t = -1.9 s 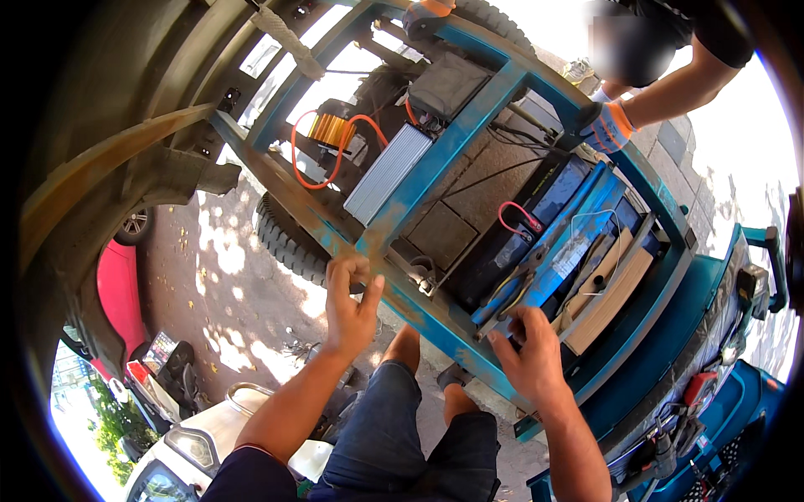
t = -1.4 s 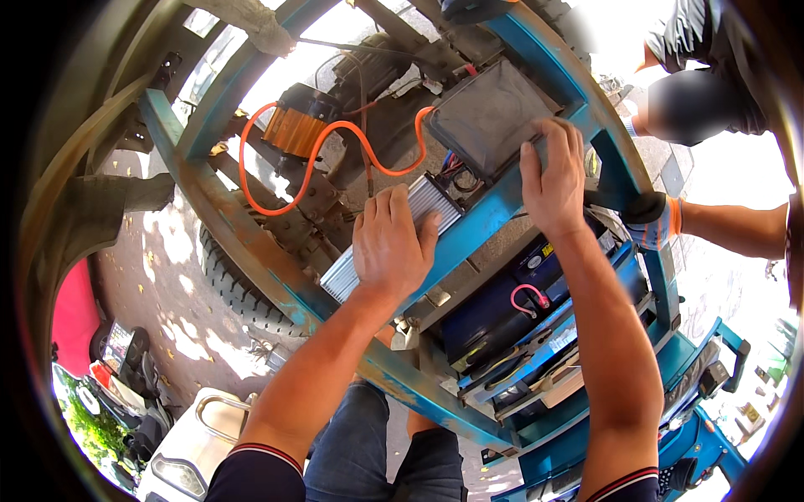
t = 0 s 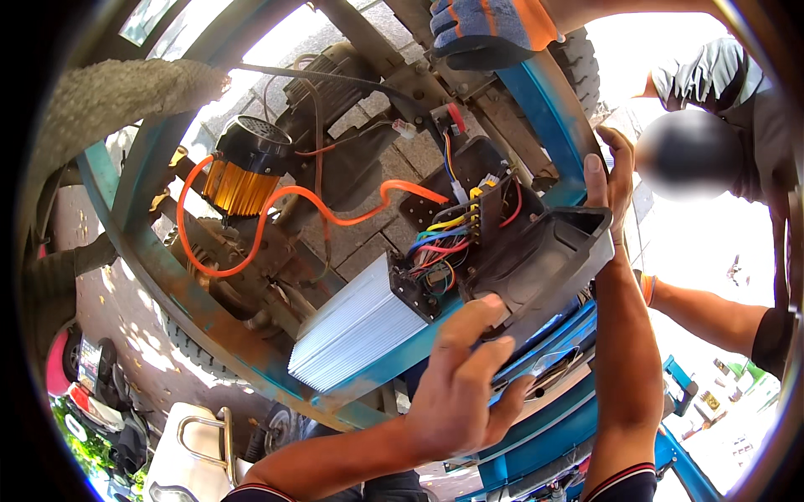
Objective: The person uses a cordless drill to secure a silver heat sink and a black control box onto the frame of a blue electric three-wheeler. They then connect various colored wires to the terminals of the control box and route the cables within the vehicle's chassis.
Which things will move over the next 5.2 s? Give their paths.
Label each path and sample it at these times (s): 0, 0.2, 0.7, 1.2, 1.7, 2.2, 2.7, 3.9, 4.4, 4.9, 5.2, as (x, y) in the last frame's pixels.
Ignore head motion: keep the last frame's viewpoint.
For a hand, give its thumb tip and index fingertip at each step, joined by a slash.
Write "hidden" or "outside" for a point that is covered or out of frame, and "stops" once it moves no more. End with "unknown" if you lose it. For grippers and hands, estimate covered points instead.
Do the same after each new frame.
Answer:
black control box with hinged lid: (538, 266) (537, 262) (481, 206) (481, 206) (481, 206) (481, 206) (481, 206) (542, 247) (535, 265) (533, 267) (538, 277)
small black part with red cap: (450, 120) (450, 120) (450, 120) (468, 123) (473, 120) (480, 116) (481, 172) (453, 174) stops
left hand: (527, 372)/(508, 336) (510, 360)/(488, 319) (451, 150)/(405, 120) (498, 137)/(456, 101) (530, 129)/(502, 119) (502, 148)/(467, 116) (489, 195)/(448, 172) (547, 332)/(530, 317) (519, 365)/(502, 317) (479, 365)/(483, 343) (484, 373)/(481, 334)
right hand: (593, 153)/(605, 129) (587, 162)/(607, 132) (573, 159)/(600, 130) (573, 160)/(599, 129) (571, 157)/(596, 129) (568, 157)/(595, 129) (566, 159)/(594, 129) (567, 164)/(595, 129) (572, 161)/(598, 127) (576, 171)/(599, 120) (585, 161)/(599, 113)

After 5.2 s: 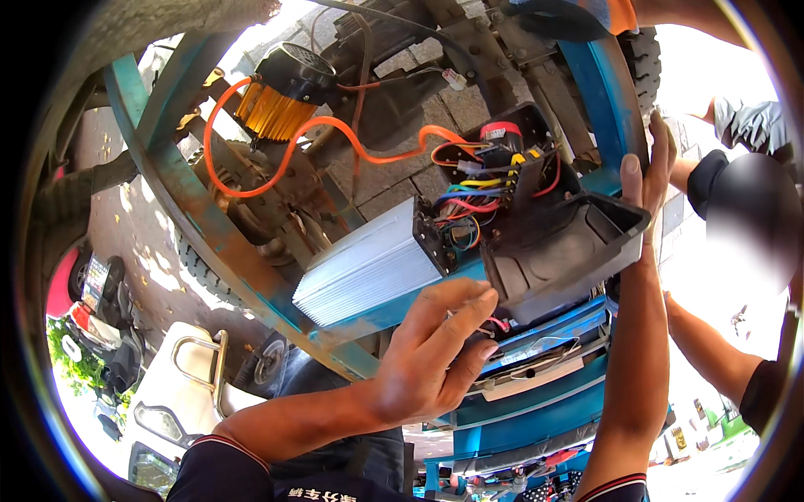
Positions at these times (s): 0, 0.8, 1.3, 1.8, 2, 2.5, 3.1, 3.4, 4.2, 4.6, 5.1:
black control box with hinged lid: (563, 255) (550, 269) (546, 277) (544, 271) (543, 274) (546, 273) (549, 275) (547, 268) stops
bundle of colored wires: (467, 201) (483, 186) (477, 183) hidden hidden hidden (475, 199) stops
left hand: (488, 340)/(495, 299) (462, 208)/(450, 209) (461, 172)/(459, 186) (474, 197)/(499, 195) (470, 193)/(485, 190) (498, 195)/(496, 179) (474, 174)/(488, 157) (452, 153)/(464, 130) (503, 156)/(497, 139) (493, 174)/(508, 151) (481, 176)/(489, 153)
right hand: (631, 155)/(654, 113) (661, 262)/(611, 248) (652, 257)/(611, 251) (639, 249)/(610, 248) (635, 254)/(606, 247) (629, 247)/(605, 242) (627, 257)/(606, 254) (631, 257)/(605, 256) unknown

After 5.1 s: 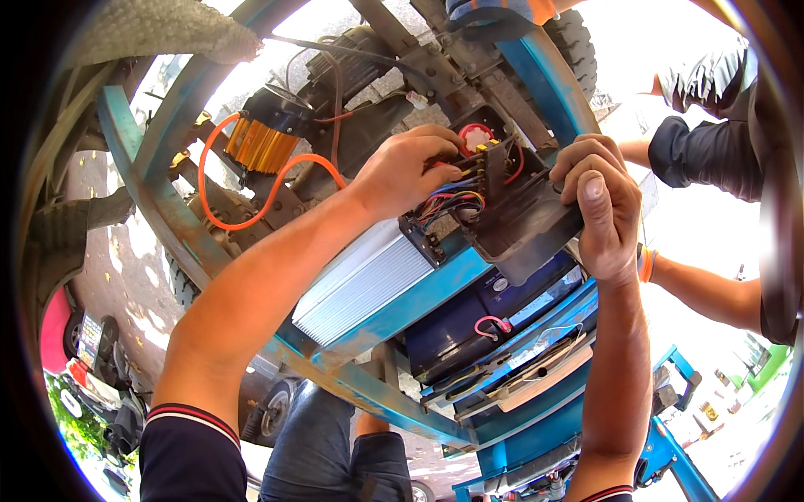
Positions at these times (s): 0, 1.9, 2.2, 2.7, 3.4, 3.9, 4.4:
black control box with hinged lid: (525, 226) (531, 212) (528, 207) (464, 165) (467, 164) (476, 159) (485, 156)
left hand: (453, 174)/(457, 154) (406, 199)/(407, 197) (407, 199)/(404, 197) (410, 200)/(418, 190) (423, 206)/(406, 194) (452, 178)/(425, 160) (488, 141)/(461, 121)
right hand: (584, 173)/(573, 199) (625, 154)/(594, 137) (608, 145)/(572, 137) (498, 106)/(522, 110) (486, 121)/(525, 113) (557, 127)/(593, 94) (543, 137)/(588, 93)

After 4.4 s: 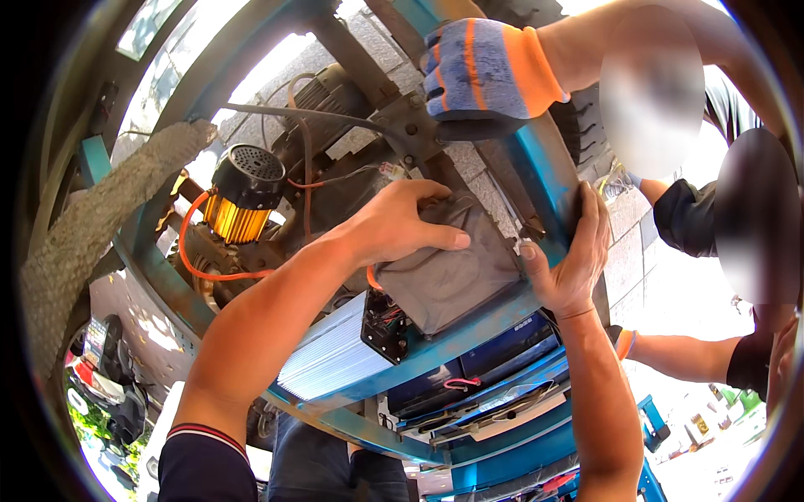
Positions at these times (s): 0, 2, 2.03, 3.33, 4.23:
left hand: (458, 241)/(438, 196) (466, 152)/(456, 162) (456, 148)/(448, 155) (431, 501)/(438, 486) outside/(451, 501)
right hand: (519, 241)/(587, 182) (537, 209)/(565, 171) (538, 208)/(569, 168) (402, 497)/(419, 488) outside

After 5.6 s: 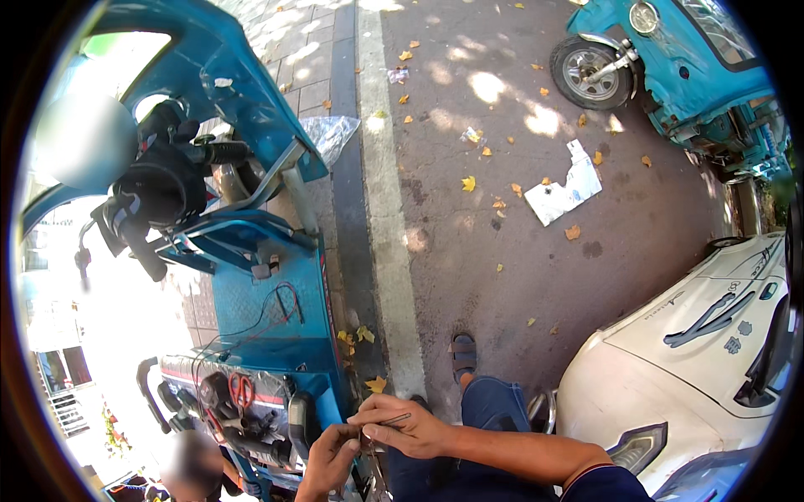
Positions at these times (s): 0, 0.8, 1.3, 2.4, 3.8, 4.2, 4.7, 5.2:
L-shaped hex key: (387, 419) (442, 11) outside hidden (142, 395) (179, 450) (236, 495) outside
left hand: (355, 440)/(356, 438) (366, 105)/(357, 112) (318, 94)/(318, 106) (148, 150)/(154, 156) (126, 366)/(132, 369) (152, 416)/(159, 421) (180, 442)/(188, 442) (246, 500)/(253, 501)
right hand: (368, 432)/(349, 420) (582, 190)/(593, 202) outside (171, 78)/(174, 74) (139, 393)/(140, 391) (169, 443)/(173, 444) (225, 483)/(230, 488) outside

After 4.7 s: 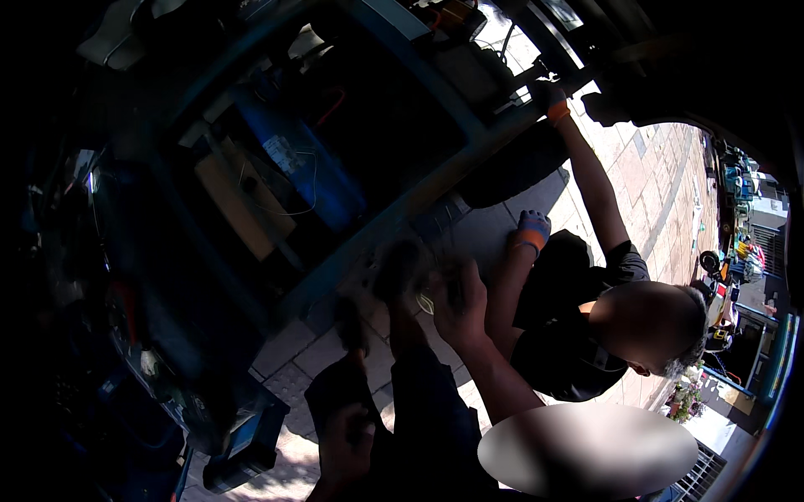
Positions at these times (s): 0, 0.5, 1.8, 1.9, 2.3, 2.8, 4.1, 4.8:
gold and black motor with orange cable: (455, 15) (455, 15) (455, 15) (455, 15) (452, 17) (442, 13) outside outside
L-shaped hex key: (464, 229) (490, 79) (500, 75) (505, 41) hidden hidden outside (491, 36)
left hand: (369, 428)/(359, 408) (375, 188)/(367, 170) (391, 9)/outside (389, 11)/outside (394, 13)/outside (395, 14)/outside (393, 13)/outside (389, 10)/outside
right hand: (436, 277)/(444, 254) (467, 109)/(481, 90) (469, 97)/(487, 77) (474, 64)/(490, 45) (463, 3)/(472, 0) outside/(448, 5) outside (494, 41)/(492, 40)

